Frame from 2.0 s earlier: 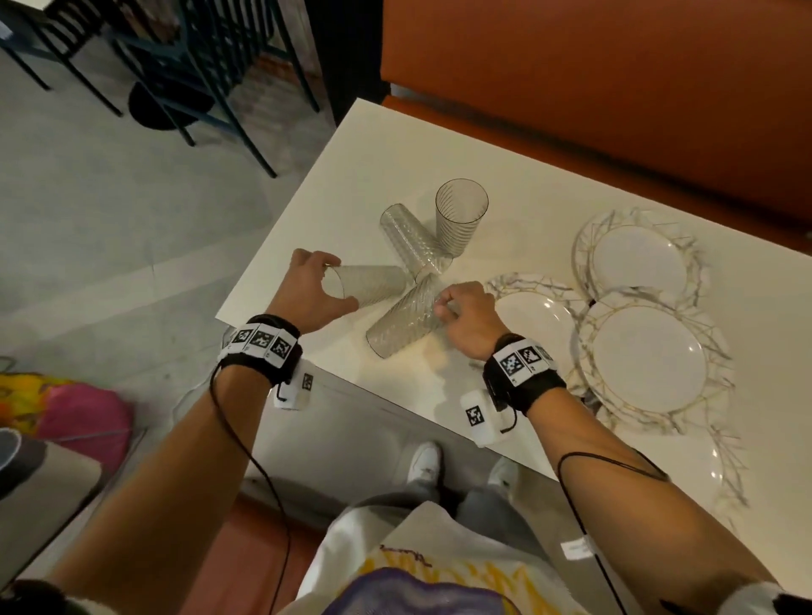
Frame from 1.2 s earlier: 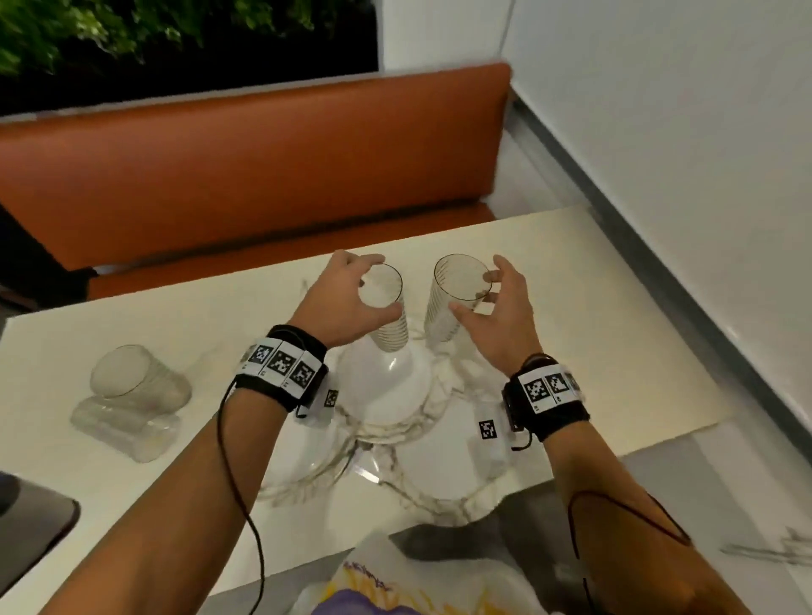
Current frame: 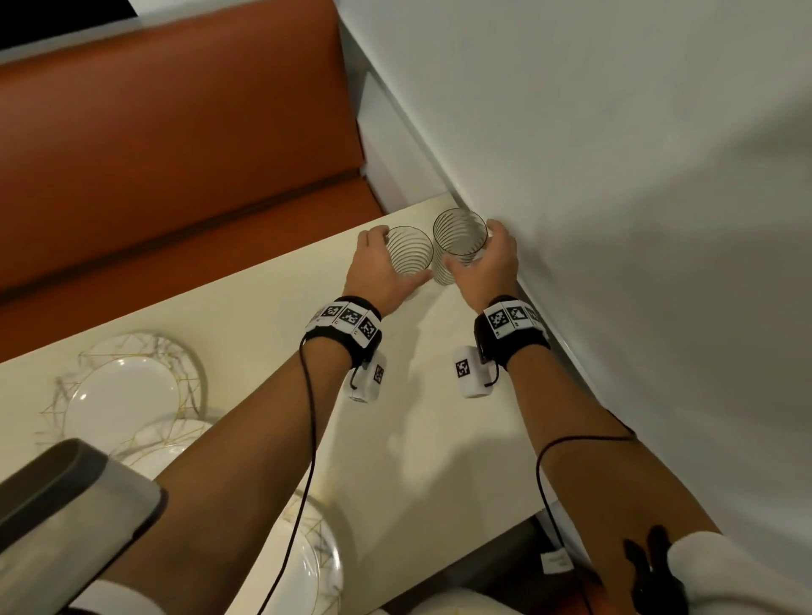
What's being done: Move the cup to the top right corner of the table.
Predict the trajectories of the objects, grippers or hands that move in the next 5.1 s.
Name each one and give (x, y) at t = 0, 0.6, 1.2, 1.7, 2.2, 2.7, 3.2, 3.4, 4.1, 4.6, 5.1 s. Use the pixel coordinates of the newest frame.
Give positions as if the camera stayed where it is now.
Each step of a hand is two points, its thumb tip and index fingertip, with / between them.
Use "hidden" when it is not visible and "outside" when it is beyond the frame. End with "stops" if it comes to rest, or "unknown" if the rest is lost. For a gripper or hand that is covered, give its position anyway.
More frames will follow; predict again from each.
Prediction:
clear ribbed cup: outside outside outside outside outside outside outside (120, 403) (404, 319) (431, 287) (446, 291)
clear ribbed cup: outside outside outside outside outside outside (45, 430) (220, 366) (460, 301) (475, 271) (482, 272)
left hand: (431, 271)/(384, 230) (437, 273)/(381, 225) (123, 436)/(139, 424) outside outside outside outside (104, 461)/(42, 412) (421, 355)/(378, 311) (454, 320)/(406, 284) (430, 337)/(394, 294)
right hand: (443, 258)/(487, 225) (468, 265)/(494, 231) (188, 425)/(164, 431) outside outside outside outside (156, 424)/(190, 347) (449, 327)/(478, 277) (471, 295)/(498, 248) (490, 298)/(496, 247)

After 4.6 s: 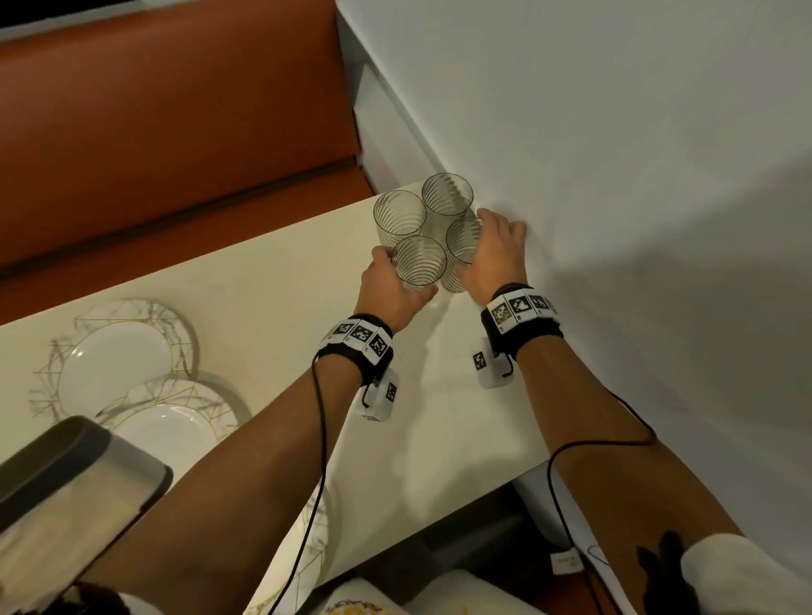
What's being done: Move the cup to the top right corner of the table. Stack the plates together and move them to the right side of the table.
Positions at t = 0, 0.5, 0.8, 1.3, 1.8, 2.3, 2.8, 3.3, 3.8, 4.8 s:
clear ribbed cup: (462, 249) (467, 248) (481, 252) stops
white marbled plate with gold lines: (165, 437) (165, 437) (165, 437) (165, 437) (150, 466) outside outside outside outside hidden
white marbled plate with gold lines: (31, 567) (31, 567) (31, 567) (31, 567) (31, 567) (31, 567) (41, 562) outside outside outside
white marbled plate with gold lines: (114, 365) (114, 365) (114, 365) (114, 365) (114, 365) (114, 365) (114, 365) (114, 365) (114, 365) (138, 366)
left hand: (437, 287)/(392, 254) (414, 303)/(380, 263) (302, 333)/(307, 325) (54, 503)/(61, 488) outside outside outside outside outside outside
right hand: (455, 264)/(481, 219) (470, 261)/(477, 214) (373, 284)/(360, 262) (220, 431)/(239, 390) (194, 418)/(198, 405) outside (74, 514)/(104, 477) outside/(3, 480) outside (135, 377)/(162, 356)

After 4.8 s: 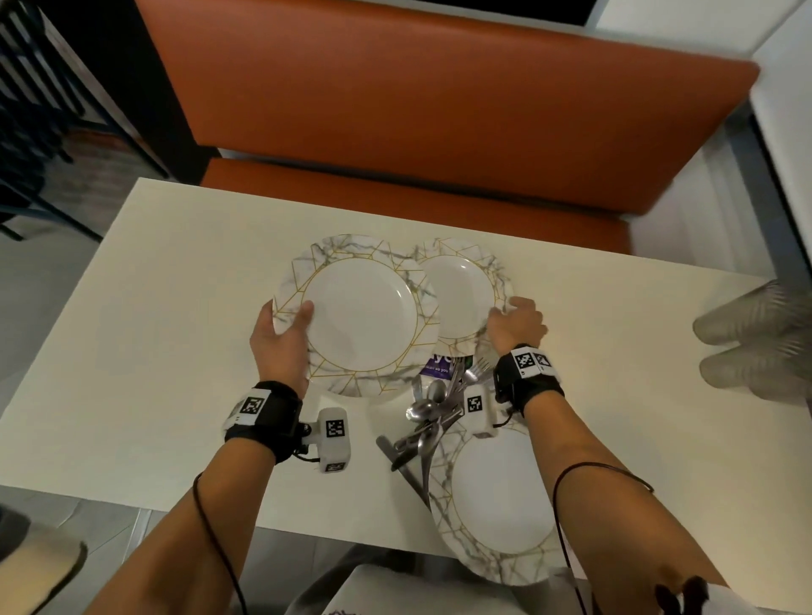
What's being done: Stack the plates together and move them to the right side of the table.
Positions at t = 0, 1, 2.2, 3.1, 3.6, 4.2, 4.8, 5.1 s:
white marbled plate with gold lines: (453, 297) (460, 297) (444, 362) (440, 343) (465, 375) hidden hidden hidden
white marbled plate with gold lines: (505, 492) (505, 492) (505, 492) (602, 483) (523, 400) (515, 400) (624, 436) (673, 444)
left hand: (314, 296)/(282, 297) (300, 300)/(299, 294) (413, 363)/(392, 339) (422, 340)/(397, 315) (443, 355)/(429, 347) (477, 360)/(445, 334) (590, 414)/(560, 394) (635, 423)/(604, 398)
right hand: (494, 310)/(509, 304) (538, 261)/(523, 260) (571, 407)/(567, 395) (682, 447)/(666, 440) (611, 410)/(599, 404) (594, 411)/(597, 391) (679, 458)/(706, 445) (726, 471)/(749, 461)

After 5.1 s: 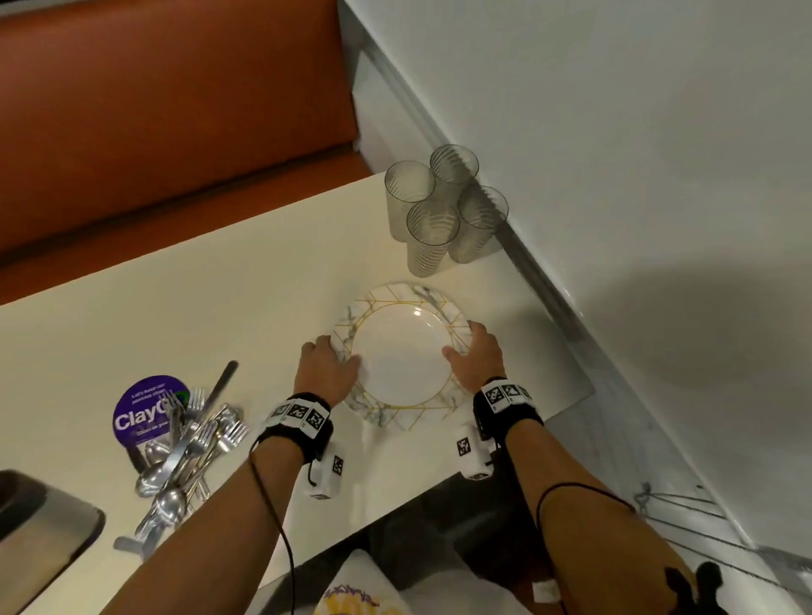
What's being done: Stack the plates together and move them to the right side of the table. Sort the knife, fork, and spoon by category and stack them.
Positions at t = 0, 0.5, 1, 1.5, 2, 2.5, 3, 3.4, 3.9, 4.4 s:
white marbled plate with gold lines: (402, 354) (455, 338) stops
silver table knife: (203, 412) (203, 412) (203, 412) (203, 412) (203, 412) (184, 434) (163, 435) (39, 406) (1, 461) outside
silver table knife: hidden hidden hidden hidden hidden hidden hidden hidden (115, 477) (150, 467)
left hand: (357, 359)/(333, 350) (415, 341)/(385, 326) (356, 350)/(355, 345) (155, 444)/(160, 437) (148, 469)/(149, 479) (129, 469)/(139, 474) (88, 452)/(90, 453) (6, 436)/(38, 416) (2, 494)/(34, 479) outside/(25, 498)
right hand: (446, 350)/(468, 326) (497, 336)/(516, 316) (470, 331)/(483, 304) (236, 421)/(220, 422) (188, 440)/(178, 435) (192, 430)/(184, 421) (162, 413)/(162, 417) (17, 411)/(30, 406) (94, 443)/(100, 446) (125, 454)/(151, 423)

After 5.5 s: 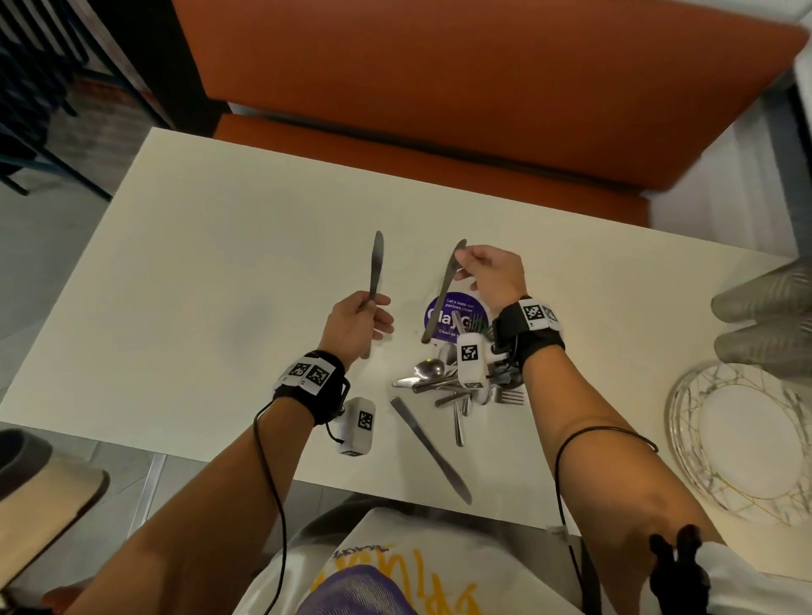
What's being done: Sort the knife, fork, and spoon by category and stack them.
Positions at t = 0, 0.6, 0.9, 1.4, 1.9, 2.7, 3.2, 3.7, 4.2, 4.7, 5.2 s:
silver table knife: (374, 285) (417, 297) (421, 315) (414, 322) (388, 343) (363, 354) (364, 319) (368, 306) (386, 318) (388, 317) (401, 328)
silver table knife: (444, 290) (431, 302) (427, 318) (419, 325) (390, 348) (364, 359) (366, 323) (371, 310) (389, 322) (389, 321) (401, 332)
silver table knife: (431, 449) (431, 449) (431, 449) (431, 449) (431, 449) (399, 403) (394, 326) (393, 320) (407, 333) stops
left hand: (365, 307)/(387, 307) (417, 302)/(437, 306) (421, 310)/(446, 316) (412, 320)/(431, 336) (388, 357)/(391, 367) (364, 363)/(369, 371) (372, 309)/(382, 331) (392, 323)/(392, 320) (407, 334)/(410, 332) (386, 321)/(403, 339) (401, 324)/(418, 347)
right hand: (461, 254)/(458, 256) (456, 254)/(449, 254) (449, 260)/(450, 259) (438, 269)/(437, 272) (415, 403)/(421, 400) (403, 411)/(402, 401) (402, 332)/(399, 323) (432, 314)/(414, 295) (418, 298)/(409, 295) (421, 292)/(420, 296) (416, 293)/(423, 291)

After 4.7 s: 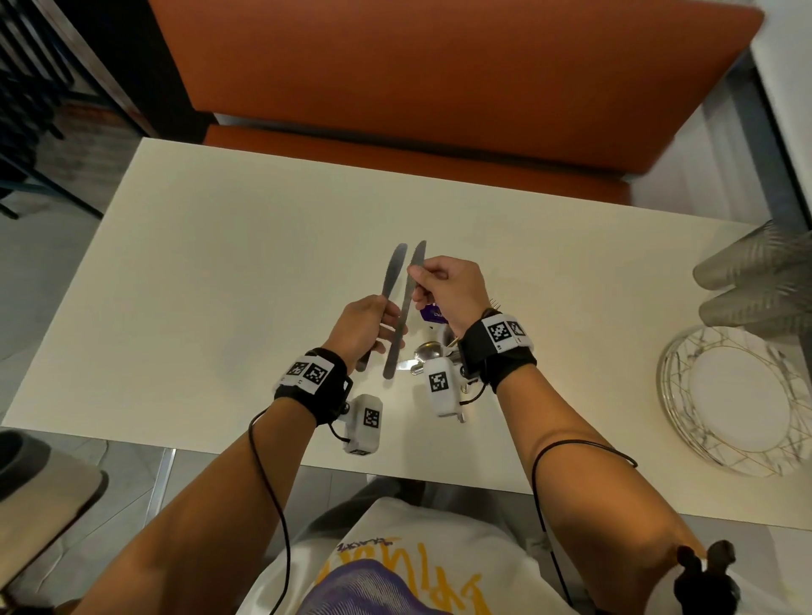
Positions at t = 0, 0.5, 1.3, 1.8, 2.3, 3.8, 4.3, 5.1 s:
silver table knife: (383, 302) (397, 311) (417, 308) (399, 310) (384, 314) (378, 287) (397, 293) (405, 302)
silver table knife: (384, 302) (397, 311) (417, 308) (399, 310) (384, 314) (379, 287) (397, 293) (405, 302)
silver table knife: (405, 309) (401, 310) (434, 301) (419, 303) (396, 310) (382, 279) (404, 288) (413, 297)
silver table knife: (416, 365) (416, 365) (416, 365) (416, 365) (425, 358) (445, 270) (434, 286) (417, 302)
left hand: (381, 302)/(399, 319) (397, 304)/(413, 324) (416, 311)/(413, 333) (398, 316)/(397, 336) (383, 321)/(383, 339) (379, 294)/(385, 313) (429, 316)/(404, 314) (402, 306)/(415, 324)
right hand: (414, 271)/(413, 276) (409, 273)/(415, 271) (483, 323)/(475, 320) (470, 352)/(470, 345) (415, 356)/(413, 351) (464, 228)/(452, 224) (457, 248)/(439, 244) (429, 265)/(429, 261)

